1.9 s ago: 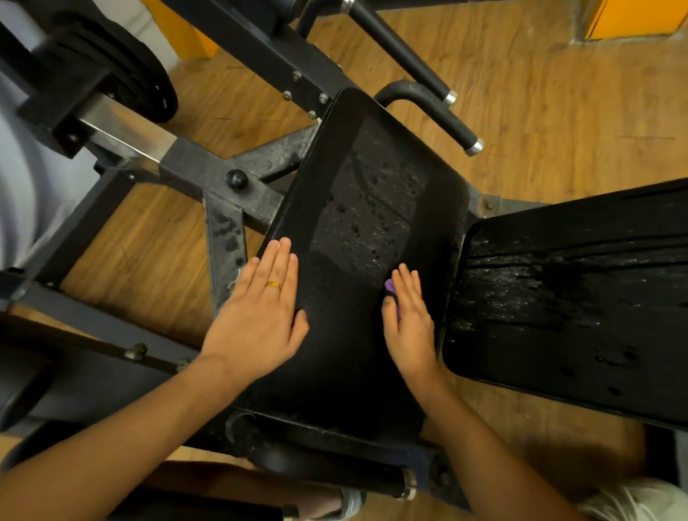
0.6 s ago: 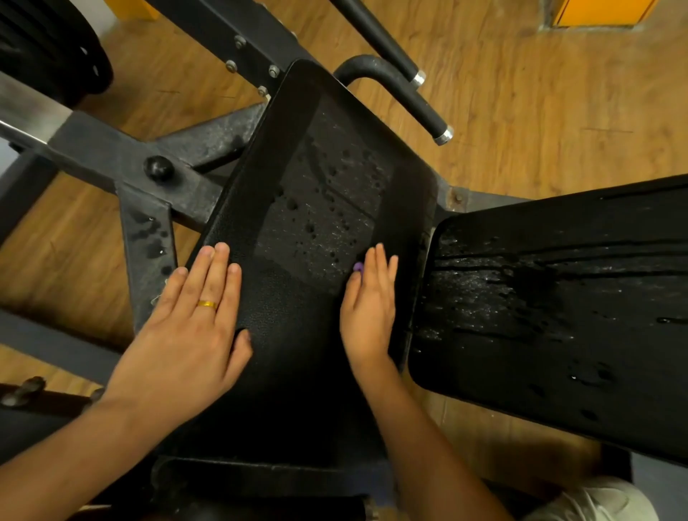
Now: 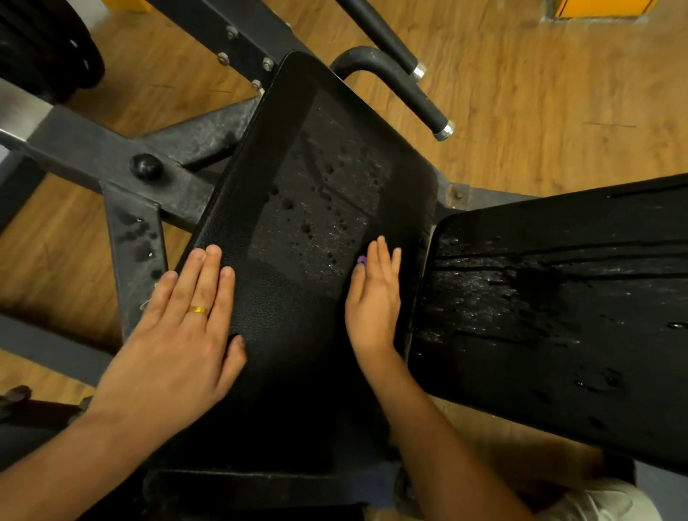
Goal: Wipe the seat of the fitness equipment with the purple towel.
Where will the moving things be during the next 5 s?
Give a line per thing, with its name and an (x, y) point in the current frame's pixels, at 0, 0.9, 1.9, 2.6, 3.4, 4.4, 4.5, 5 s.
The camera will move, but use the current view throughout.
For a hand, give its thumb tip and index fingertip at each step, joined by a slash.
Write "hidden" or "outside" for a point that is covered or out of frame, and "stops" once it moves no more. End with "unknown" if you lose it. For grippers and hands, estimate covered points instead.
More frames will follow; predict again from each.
purple towel: (362, 260) (390, 180) (323, 305) (291, 322) (263, 291) (358, 249) (351, 273) (353, 263)
right hand: (363, 268)/(376, 244) (389, 183)/(397, 168) (323, 315)/(331, 282) (286, 323)/(278, 285) (270, 296)/(257, 261) (357, 254)/(380, 232) (338, 279)/(372, 252) (352, 266)/(368, 240)

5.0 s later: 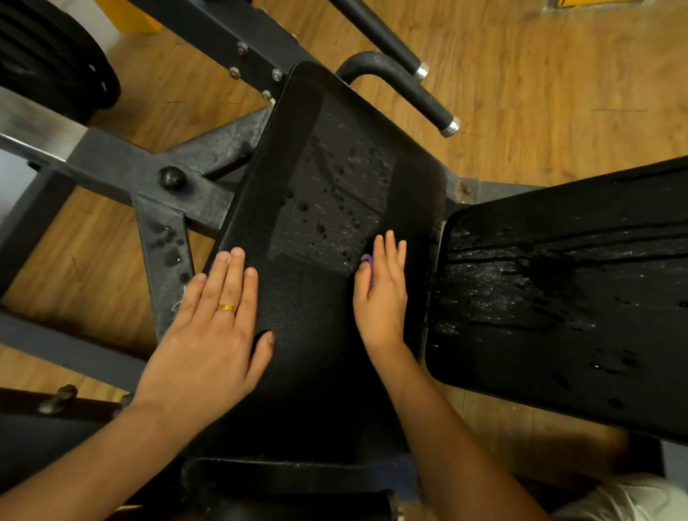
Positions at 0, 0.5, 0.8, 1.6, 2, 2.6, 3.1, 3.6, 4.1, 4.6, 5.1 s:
purple towel: (367, 260) (371, 254) (384, 204) (381, 215) (379, 220) (312, 275) (335, 297) (274, 270) (284, 283) (361, 258) (358, 272)
right hand: (366, 263)/(380, 237) (373, 259)/(386, 231) (384, 211)/(388, 195) (398, 155)/(396, 158) (383, 226)/(388, 202) (318, 285)/(319, 251) (339, 309)/(334, 274) (284, 280)/(272, 245) (293, 292)/(287, 258) (362, 264)/(373, 242) (358, 279)/(373, 254)

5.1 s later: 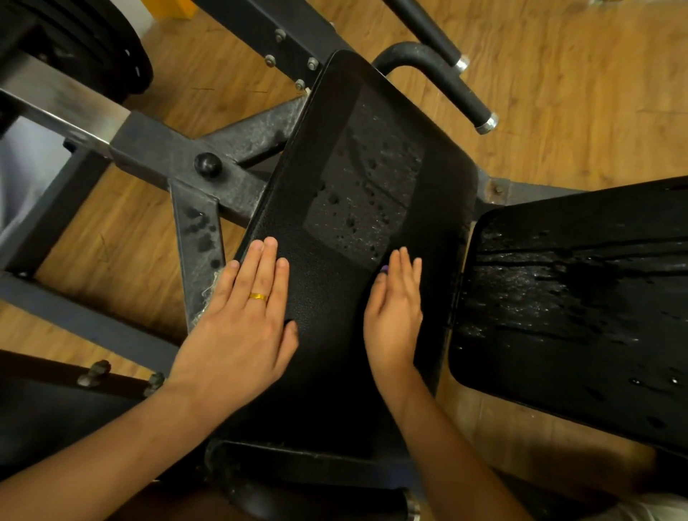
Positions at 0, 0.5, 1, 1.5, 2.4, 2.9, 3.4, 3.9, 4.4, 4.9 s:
purple towel: (385, 269) (397, 230) hidden hidden (344, 265) (351, 282) (282, 237) (305, 250) (369, 274) (384, 272)
right hand: (385, 276)/(401, 251) (402, 238)/(413, 215) (423, 169)/(430, 154) (423, 160)/(424, 151) (349, 280)/(354, 242) (356, 295)/(347, 258) (295, 245)/(281, 210) (314, 261)/(308, 223) (372, 287)/(373, 253) (382, 285)/(401, 254)

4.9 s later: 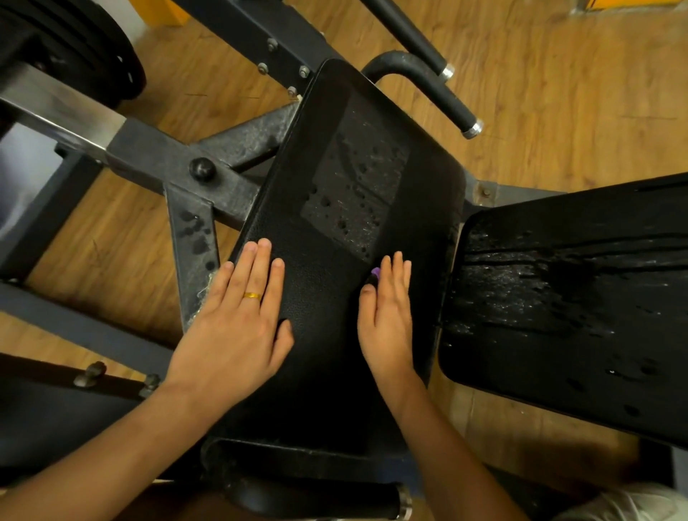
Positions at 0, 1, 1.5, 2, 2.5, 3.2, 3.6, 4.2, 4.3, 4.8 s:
purple towel: (375, 273) (383, 238) (387, 222) (376, 243) (365, 265) (331, 263) (299, 242) (370, 270) (369, 269) hidden
right hand: (373, 285)/(392, 255) (390, 217)/(398, 200) (387, 231)/(398, 207) (409, 160)/(415, 145) (367, 277)/(371, 243) (337, 270)/(328, 238) (301, 251)/(294, 216) (371, 279)/(371, 250) (369, 277)/(370, 247) (274, 200)/(279, 169)

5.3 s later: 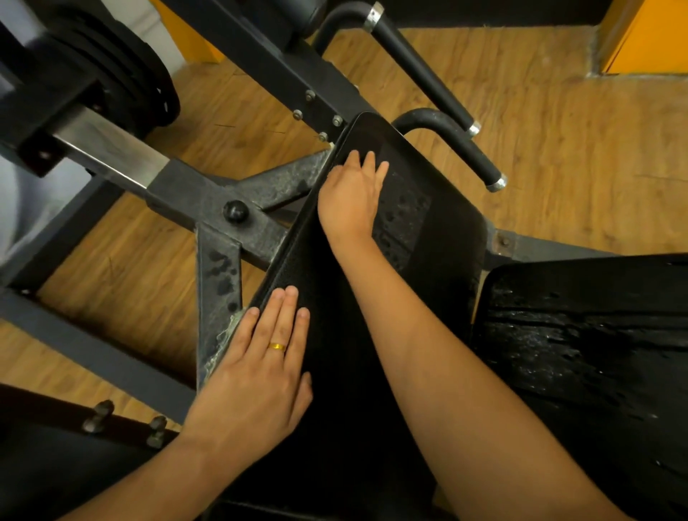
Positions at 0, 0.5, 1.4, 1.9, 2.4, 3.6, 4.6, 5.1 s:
purple towel: hidden hidden hidden (338, 287) (383, 299) hidden (385, 290) (392, 288)
left hand: (306, 368)/(295, 304) (306, 367)/(296, 303) (308, 365)/(295, 302) (307, 368)/(295, 304) (313, 358)/(298, 293) stops
right hand: (345, 169)/(362, 152) (349, 150)/(369, 128) (362, 133)/(368, 121) (326, 279)/(335, 248) (384, 308)/(385, 283) (329, 259)/(333, 226) (385, 302)/(393, 273) (328, 243)/(333, 213)

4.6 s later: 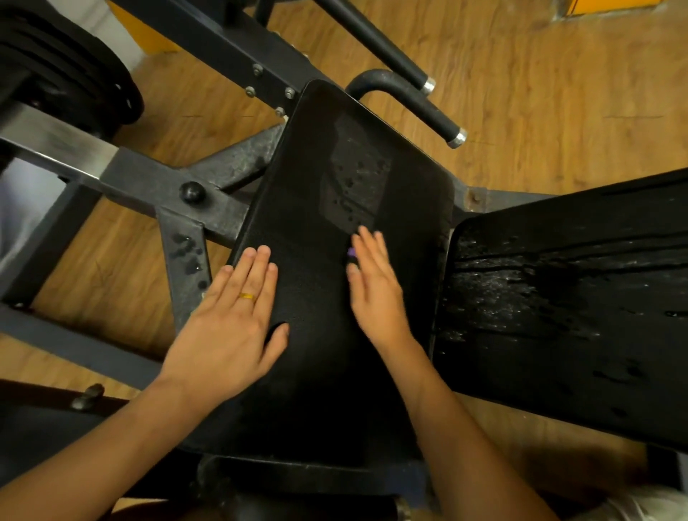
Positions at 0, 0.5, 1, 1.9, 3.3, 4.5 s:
purple towel: (351, 254) (358, 251) (365, 249) hidden (349, 259) hidden
right hand: (352, 265)/(357, 237) (287, 213)/(290, 184) (364, 254)/(380, 227) (387, 186)/(404, 167) (348, 269)/(358, 240) (294, 186)/(301, 160)

